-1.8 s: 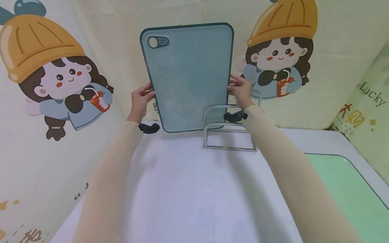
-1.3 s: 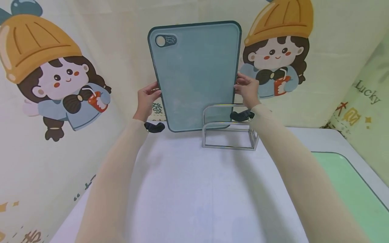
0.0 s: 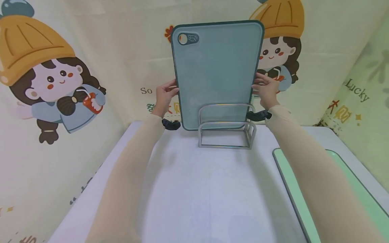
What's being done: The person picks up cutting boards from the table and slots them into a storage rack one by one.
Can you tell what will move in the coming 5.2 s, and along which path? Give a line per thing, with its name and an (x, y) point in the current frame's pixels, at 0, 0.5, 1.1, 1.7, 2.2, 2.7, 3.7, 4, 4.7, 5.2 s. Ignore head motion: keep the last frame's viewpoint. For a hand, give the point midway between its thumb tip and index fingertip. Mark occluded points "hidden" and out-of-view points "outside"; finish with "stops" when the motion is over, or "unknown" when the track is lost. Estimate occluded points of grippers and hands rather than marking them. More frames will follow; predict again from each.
blue cutting board: (216, 76) (223, 75) (227, 75) stops
left hand: (178, 82) (183, 81) (188, 81) stops
right hand: (255, 77) (262, 77) (266, 77) (271, 78) (268, 78) (267, 77) (268, 77) (268, 77) (267, 77) (265, 79)

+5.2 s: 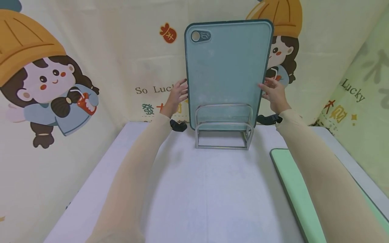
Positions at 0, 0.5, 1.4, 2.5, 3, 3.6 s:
left hand: (186, 81) (186, 83) (193, 94) (225, 125) (236, 137) (251, 145)
right hand: (263, 79) (265, 82) (274, 88) (270, 118) (274, 125) (294, 132)

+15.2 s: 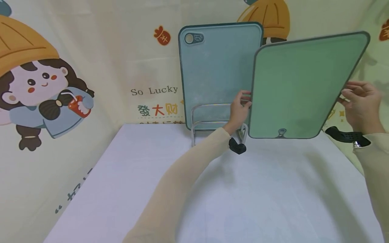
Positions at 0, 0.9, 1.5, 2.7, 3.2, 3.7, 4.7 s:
green cutting board: (301, 88) (277, 88) (264, 89) (242, 89) (231, 89) (224, 89) (221, 93)
left hand: (253, 96) (235, 95) (224, 95) (204, 94) (195, 93) (187, 92) (186, 94)
right hand: (346, 85) (318, 85) (302, 86) (279, 85) (269, 85) (259, 84) (256, 86)

